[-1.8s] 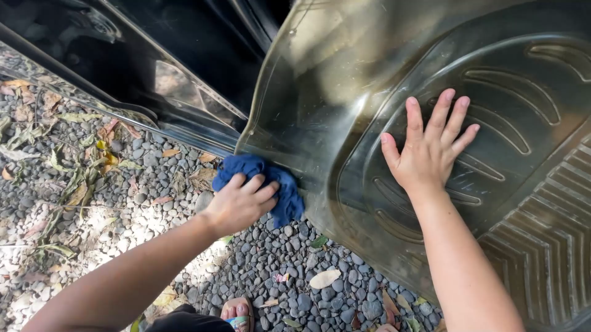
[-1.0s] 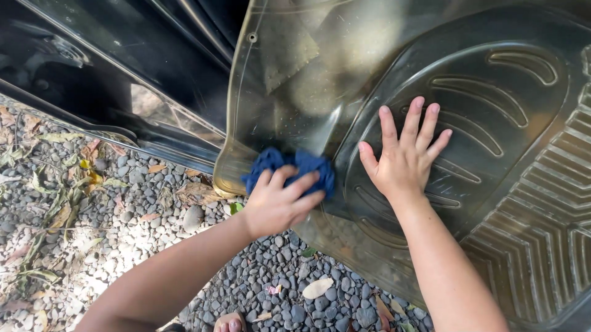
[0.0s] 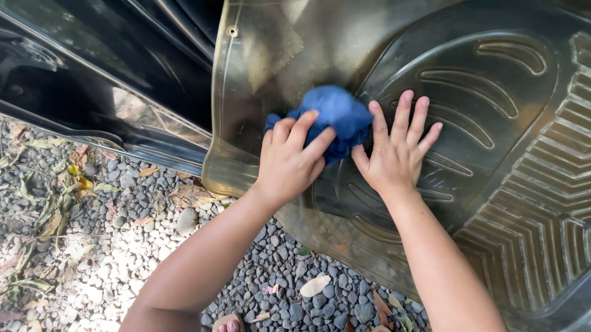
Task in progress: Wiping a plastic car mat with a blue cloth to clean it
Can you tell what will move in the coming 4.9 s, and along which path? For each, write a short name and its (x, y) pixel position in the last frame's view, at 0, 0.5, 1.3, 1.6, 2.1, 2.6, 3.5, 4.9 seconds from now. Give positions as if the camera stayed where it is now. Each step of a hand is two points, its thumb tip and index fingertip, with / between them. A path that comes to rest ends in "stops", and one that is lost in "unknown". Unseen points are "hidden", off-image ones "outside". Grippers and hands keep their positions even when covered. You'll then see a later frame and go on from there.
blue cloth: (328, 120) (393, 75) (385, 123) (407, 112) (397, 168) (425, 136) (377, 7) (546, 51)
left hand: (321, 150)/(334, 130) (397, 133)/(410, 56) (354, 148)/(365, 104) (363, 153)/(364, 102) (362, 148)/(360, 97) (362, 141)/(362, 100) (361, 148)/(358, 109) (363, 145)/(363, 102)
right hand: (359, 142)/(371, 102) (365, 142)/(376, 133) (413, 136)/(411, 134) (456, 126)/(450, 125) (361, 181)/(401, 140) (419, 126)/(433, 111) (365, 47)/(349, 67) (520, 84)/(560, 40)

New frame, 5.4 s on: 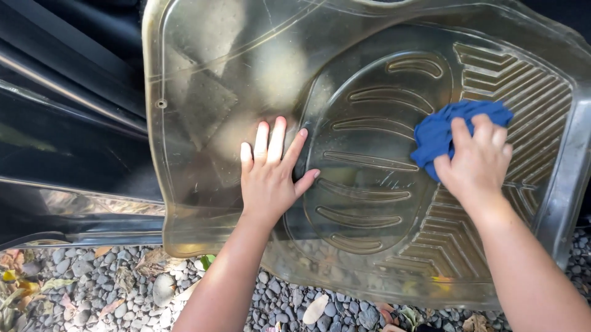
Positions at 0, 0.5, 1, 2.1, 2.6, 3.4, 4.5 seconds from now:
blue cloth: (452, 134) (449, 89) (406, 182) (337, 179) (471, 148) (405, 50) (533, 60)
translucent plastic car mat: (351, 152) (349, 150) (345, 151) (342, 148) (342, 149) (339, 158) (276, 159)
left hand: (318, 170)/(304, 132) (317, 168)/(304, 130) (318, 168)/(306, 129) (300, 156)/(305, 129) (296, 159)/(302, 131) (288, 165)/(291, 139) (367, 188)/(364, 150)
right hand: (443, 153)/(456, 124) (442, 96)/(463, 74) (410, 203)/(409, 181) (333, 214)/(325, 196) (465, 159)/(484, 141) (430, 31)/outside (547, 53)/outside

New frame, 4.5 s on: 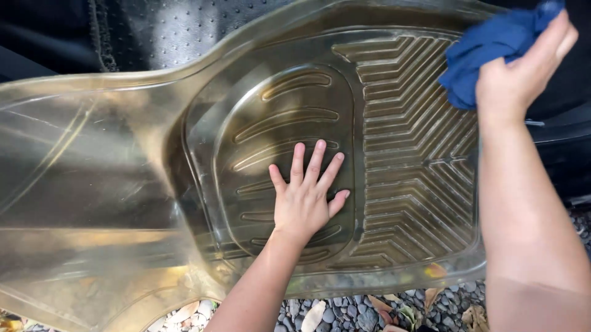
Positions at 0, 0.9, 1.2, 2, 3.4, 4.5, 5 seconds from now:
blue cloth: (494, 51) (467, 157) (480, 121) (454, 234) (482, 149) (427, 173) (412, 130)
right hand: (507, 43)/(557, 5) (479, 176)/(493, 132) (494, 117)/(513, 87) (452, 266)/(464, 240) (470, 176)/(490, 154) (422, 130)/(418, 124) unknown

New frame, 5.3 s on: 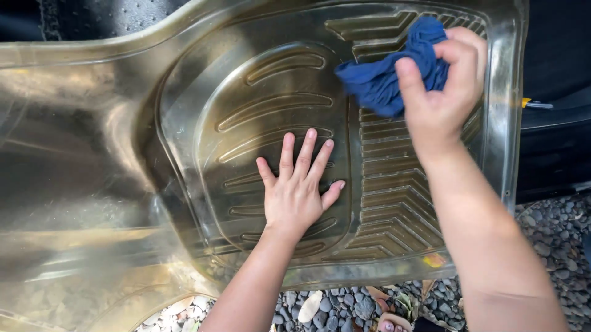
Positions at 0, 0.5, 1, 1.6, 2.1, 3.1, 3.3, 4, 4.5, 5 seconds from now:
blue cloth: (397, 72) (429, 62) (414, 115) (392, 160) (495, 106) (347, 173) (407, 150) (412, 122) (374, 76) (368, 188)
left hand: (344, 181)/(330, 140) (344, 182)/(328, 140) (340, 183)/(330, 142) (337, 183)/(331, 142) (342, 182)/(330, 141) (337, 184)/(329, 145) (340, 183)/(330, 143) (343, 181)/(329, 141) (315, 172)/(312, 140) (316, 172)/(317, 142)
right hand: (391, 66)/(413, 54) (430, 64)/(443, 54) (415, 121)/(431, 110) (392, 166)/(404, 157) (587, 52)/(571, 51) (337, 188)/(336, 157) (407, 157)/(412, 135) (420, 114)/(420, 99) (361, 109)/(366, 86) (375, 218)/(361, 184)

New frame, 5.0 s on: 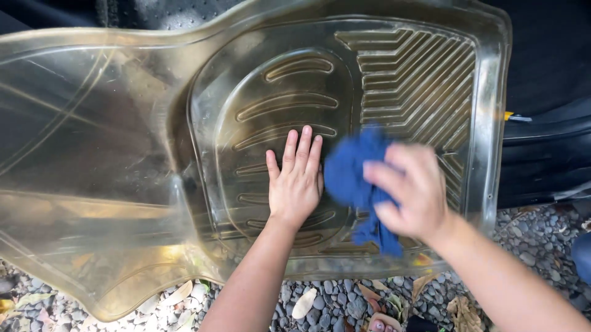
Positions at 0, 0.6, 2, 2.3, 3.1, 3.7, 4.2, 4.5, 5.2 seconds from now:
blue cloth: (362, 180) (329, 128) (262, 184) (265, 202) (311, 153) (335, 78) (246, 219) (267, 258) (296, 135)
left hand: (316, 165)/(319, 137) (315, 167)/(320, 148) (271, 210)/(282, 196) (281, 235)/(288, 221) (312, 174)/(325, 154) (335, 121)/(348, 101) (249, 252)/(255, 229) (261, 298)/(272, 278) (305, 229)/(273, 178)
right hand: (368, 205)/(357, 173) (373, 137)/(373, 112) (335, 161)/(342, 127) (333, 161)/(342, 127) (338, 159)/(345, 126) (334, 160)/(349, 131) (332, 161)/(346, 124) (332, 162)/(345, 125) (333, 161)/(348, 137)

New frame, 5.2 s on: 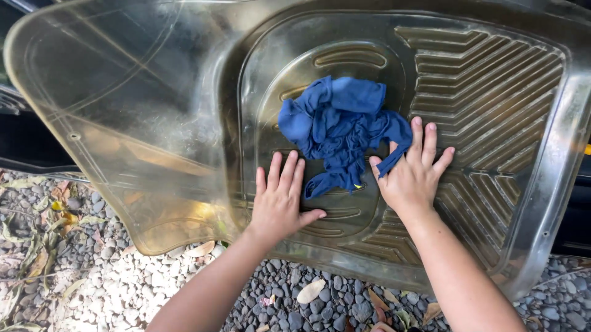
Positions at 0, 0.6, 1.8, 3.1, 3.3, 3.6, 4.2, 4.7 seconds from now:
blue cloth: (340, 127) (348, 129) (379, 174) (407, 91) (466, 97) (334, 30) (400, 83) (502, 128)
translucent plastic car mat: (291, 136) (302, 134) (284, 131) (281, 131) (283, 130) stops
left hand: (328, 220)/(308, 164) (317, 225)/(319, 166) (315, 222)/(318, 168) (327, 208)/(321, 161) (328, 206)/(322, 160) (328, 208)/(321, 161) (322, 202)/(322, 162) (330, 207)/(322, 158)
right hand: (372, 160)/(393, 138) (404, 146)/(422, 116) (356, 183)/(354, 161) (417, 88)/(417, 56) (491, 62)/(551, 31) (342, 47)/(325, 4) (398, 101)/(410, 65) (522, 117)/(551, 84)

